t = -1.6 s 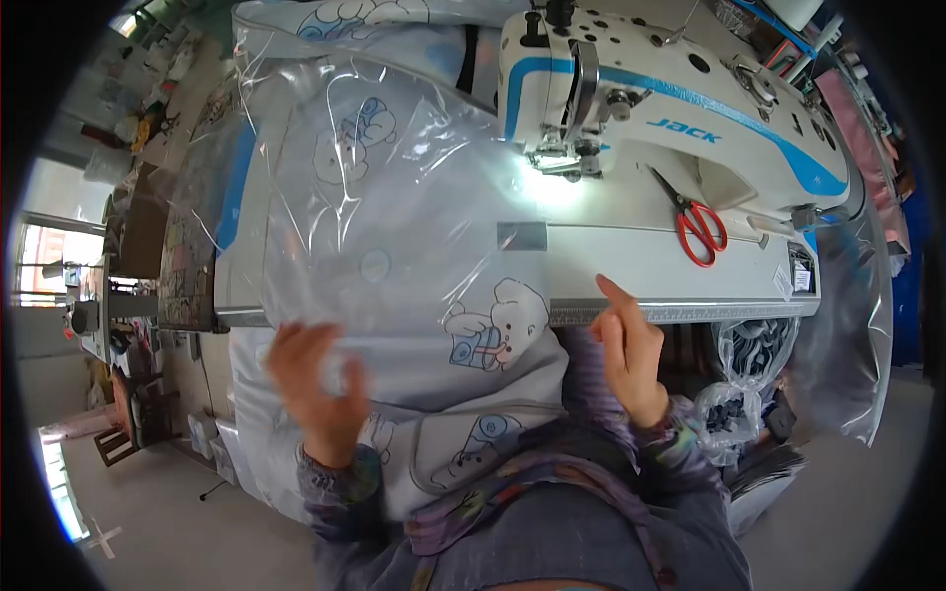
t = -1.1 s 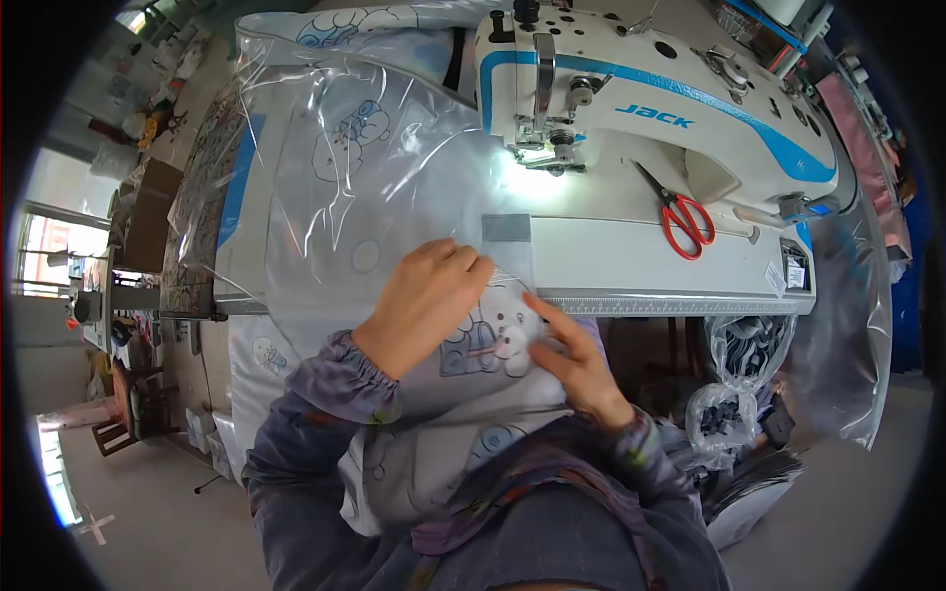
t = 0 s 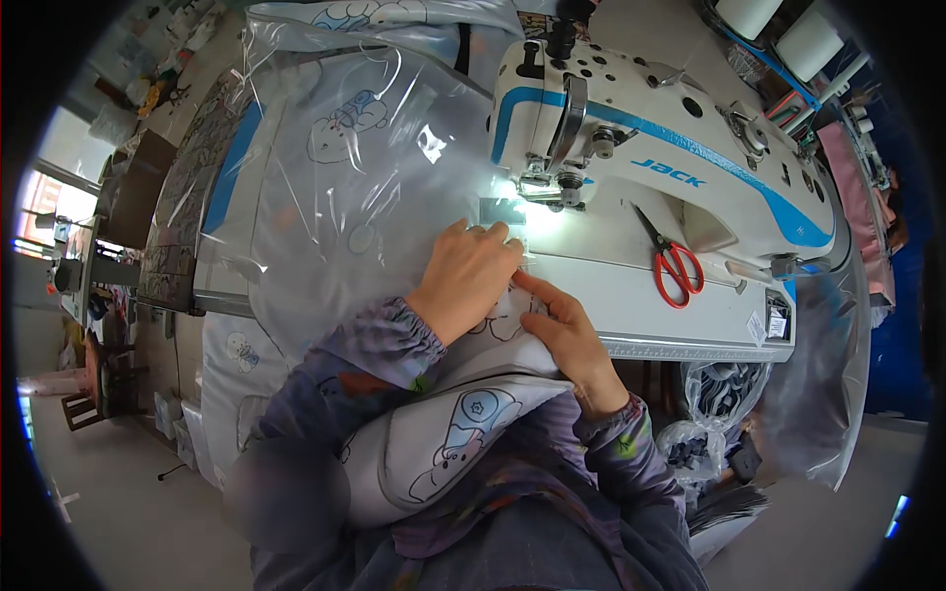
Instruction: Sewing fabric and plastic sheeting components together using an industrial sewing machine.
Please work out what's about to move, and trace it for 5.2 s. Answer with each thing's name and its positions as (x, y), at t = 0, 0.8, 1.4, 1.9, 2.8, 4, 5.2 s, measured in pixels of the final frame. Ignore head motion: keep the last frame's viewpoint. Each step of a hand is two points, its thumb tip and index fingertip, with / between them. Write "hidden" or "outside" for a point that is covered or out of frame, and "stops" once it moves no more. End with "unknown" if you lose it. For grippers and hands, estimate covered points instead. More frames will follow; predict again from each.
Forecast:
grey cartoon-print fabric panel: (399, 266) (410, 297) (419, 287) (419, 305) (408, 250) (411, 244) (387, 238)
clear plastic sheet: (362, 185) (347, 158) (357, 117) (357, 117) (364, 112) (391, 82) (378, 81)
left hand: (497, 273)/(505, 260) (294, 356)/(293, 342) (269, 233)/(249, 239) (444, 207)/(499, 184) (488, 235)/(493, 235) (283, 160)/(295, 146) (497, 227)/(497, 223)
right hand: (524, 321)/(512, 276) (480, 434)/(464, 402) (639, 382)/(653, 345) (516, 289)/(510, 256) (547, 268)/(519, 235) (531, 261)/(514, 217) (498, 387)/(485, 304)

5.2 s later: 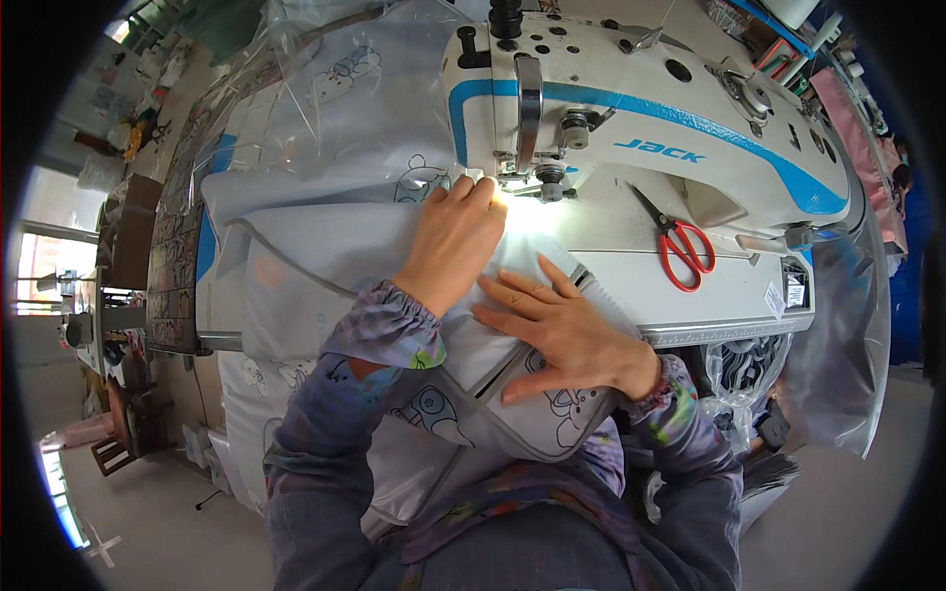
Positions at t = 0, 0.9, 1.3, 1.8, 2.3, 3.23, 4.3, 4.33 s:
grey cartoon-print fabric panel: (370, 259) (350, 255) (346, 251) (310, 247) (322, 228) (318, 226) (347, 274) (348, 275)
clear plastic sheet: (333, 96) (338, 102) (344, 96) (354, 106) (279, 162) (328, 187) (346, 216) (346, 216)
left hand: (486, 227)/(485, 223) (474, 228)/(477, 223) (487, 242)/(487, 231) (396, 186)/(419, 156) (427, 255)/(432, 241) (361, 289)/(361, 243) (487, 318)/(492, 270) (488, 315)/(493, 267)
right hand: (505, 397)/(482, 312) (438, 351)/(441, 282) (412, 290)/(423, 245) (399, 262)/(416, 212) (360, 181)/(385, 139) (393, 322)/(383, 286) (486, 384)/(490, 338) (486, 383)/(489, 337)

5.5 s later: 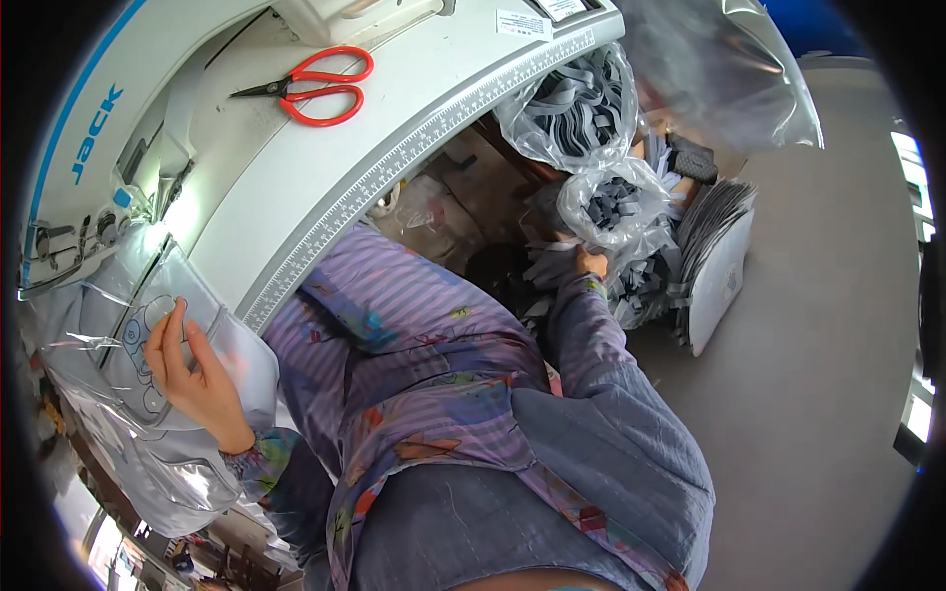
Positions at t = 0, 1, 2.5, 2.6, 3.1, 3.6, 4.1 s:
grey cartoon-print fabric panel: (140, 392) (155, 380) (155, 380) (155, 380) (136, 390) (128, 372) (142, 381)
clear plastic sheet: (118, 377) (110, 362) (110, 362) (110, 362) (110, 362) (94, 344) (100, 343)
light grey fabric strap: (562, 262) (515, 288) (245, 355) (230, 327) hidden hidden hidden
left hand: (188, 319)/(181, 295) (478, 303)/(487, 304) (304, 286)/(308, 289) (250, 280)/(241, 280) (137, 257)/(136, 249) (165, 293)/(158, 287) (163, 289)/(156, 269)
right hand: (583, 246)/(592, 259) (540, 260)/(518, 278) (326, 244)/(323, 240) (342, 201)/(341, 204) (147, 351)/(142, 342) (184, 253)/(190, 248) (192, 214)/(204, 200)

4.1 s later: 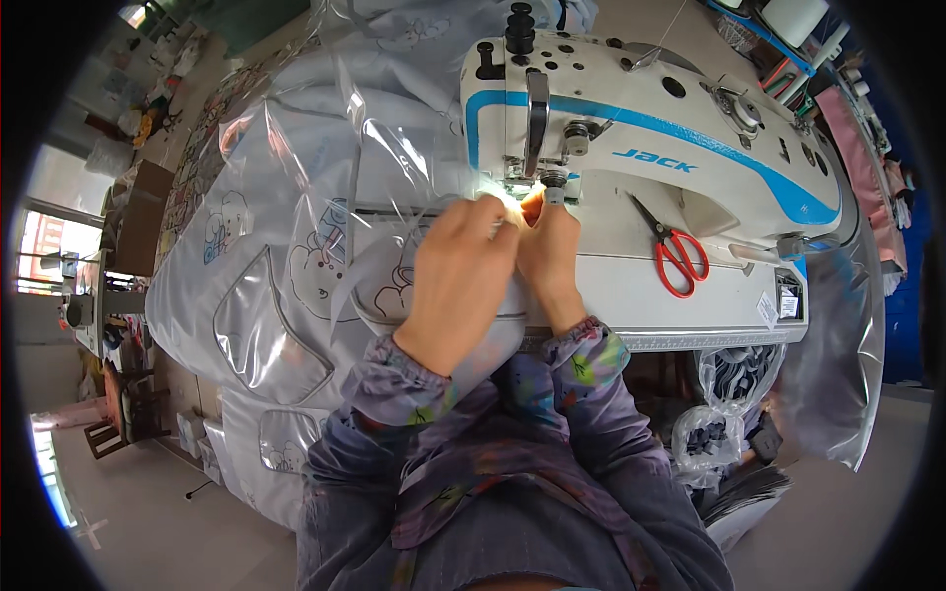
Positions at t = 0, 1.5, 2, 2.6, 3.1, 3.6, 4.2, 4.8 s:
grey cartoon-print fabric panel: (333, 251) (326, 256) (328, 261) (327, 250) (361, 249) (350, 286) (341, 277) (339, 260)
clear plastic sheet: (347, 185) (336, 183) (336, 188) (343, 176) (352, 181) (329, 160) (338, 135) (294, 209)
light grey fabric strap: hidden (499, 219) (499, 206) (459, 230) (416, 258) stops
left hand: (494, 249)/(506, 233) (493, 256)/(500, 231) (502, 250)/(506, 215) (503, 227)/(505, 217) (378, 266)/(395, 211) (310, 263)/(302, 201) (291, 204)/(284, 153) (255, 372)/(269, 323)
right hand: (510, 209)/(526, 211) (537, 232)/(522, 214) (533, 225)/(517, 207) (573, 185)/(579, 170) (537, 360)/(524, 314) (490, 397)/(494, 333) (496, 384)/(486, 333) (390, 272)/(383, 226)

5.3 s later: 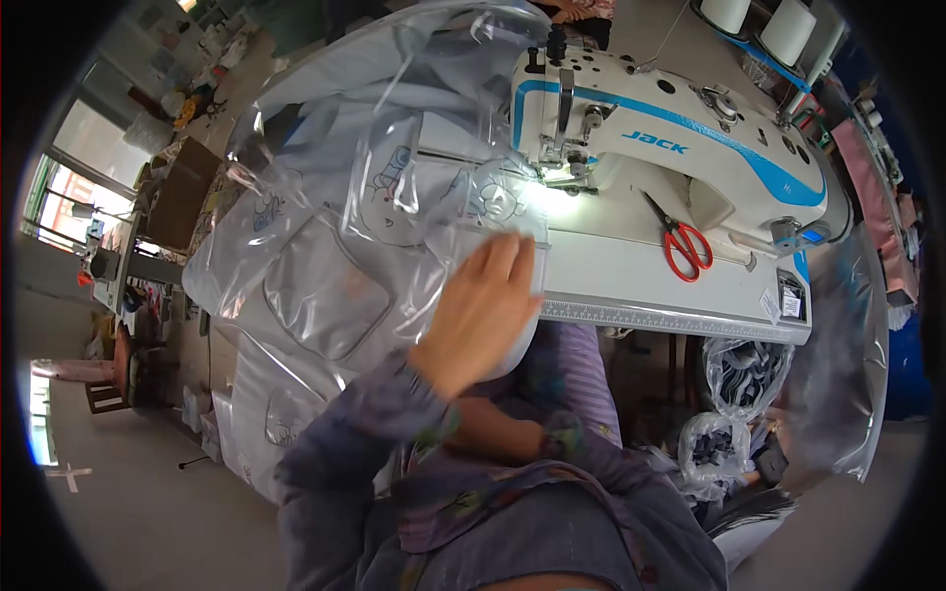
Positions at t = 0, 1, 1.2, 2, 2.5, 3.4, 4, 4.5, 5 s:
grey cartoon-print fabric panel: (377, 236) (368, 249) (368, 249) (350, 272) (358, 265) (385, 245) stops
clear plastic sheet: (370, 207) (351, 234) (356, 242) (339, 271) (345, 258) (371, 234) stops
left hand: (529, 302)/(523, 251) (478, 319)/(472, 289) (479, 324)/(478, 303) (466, 259)/(477, 242) (452, 257)/(458, 223) (511, 297)/(519, 265) (533, 278)/(531, 256) (530, 268)/(528, 251) (522, 255)/(523, 236)
right hand: (455, 399)/(440, 368) (489, 264)/(457, 251) (487, 305)/(461, 292) (399, 432)/(394, 434) (428, 371)/(438, 370) (506, 366)/(507, 351) (490, 381)/(495, 337) (478, 394)/(478, 342) (504, 367)/(505, 320)

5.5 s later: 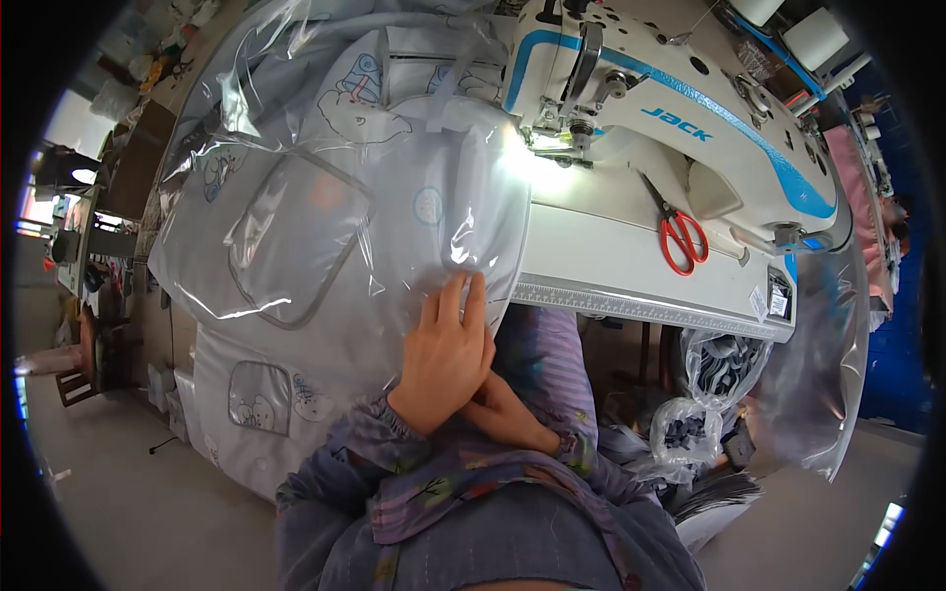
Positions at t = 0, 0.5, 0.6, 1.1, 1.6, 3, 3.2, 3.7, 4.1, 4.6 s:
grey cartoon-print fabric panel: (347, 236) (353, 234) (355, 233) (352, 227) (354, 227) (357, 184) (374, 182) (388, 184) (357, 191) (331, 193)
clear plastic sheet: (333, 214) (346, 212) (348, 211) (344, 204) (346, 205) (353, 167) (356, 174) (369, 174) (342, 181) (328, 153)
dark grey fastener strip: hidden hidden hidden hidden hidden hidden hidden (726, 359) (758, 364) hidden
left hand: (486, 333)/(478, 283) (482, 341)/(486, 297) (494, 337)/(488, 286) (451, 310)/(465, 265) (481, 331)/(490, 300) (508, 255)/(514, 230) (464, 248)/(493, 214) (465, 252)/(488, 218) (453, 266)/(476, 233) (500, 184)/(514, 171)
right hand: (450, 402)/(445, 357) (470, 421)/(463, 365) (473, 413)/(467, 358) (472, 383)/(482, 324) (480, 388)/(484, 333) (474, 336)/(488, 286) (563, 338)/(557, 329) (722, 351)/(716, 358) (760, 356)/(761, 358) (401, 232)/(389, 209)

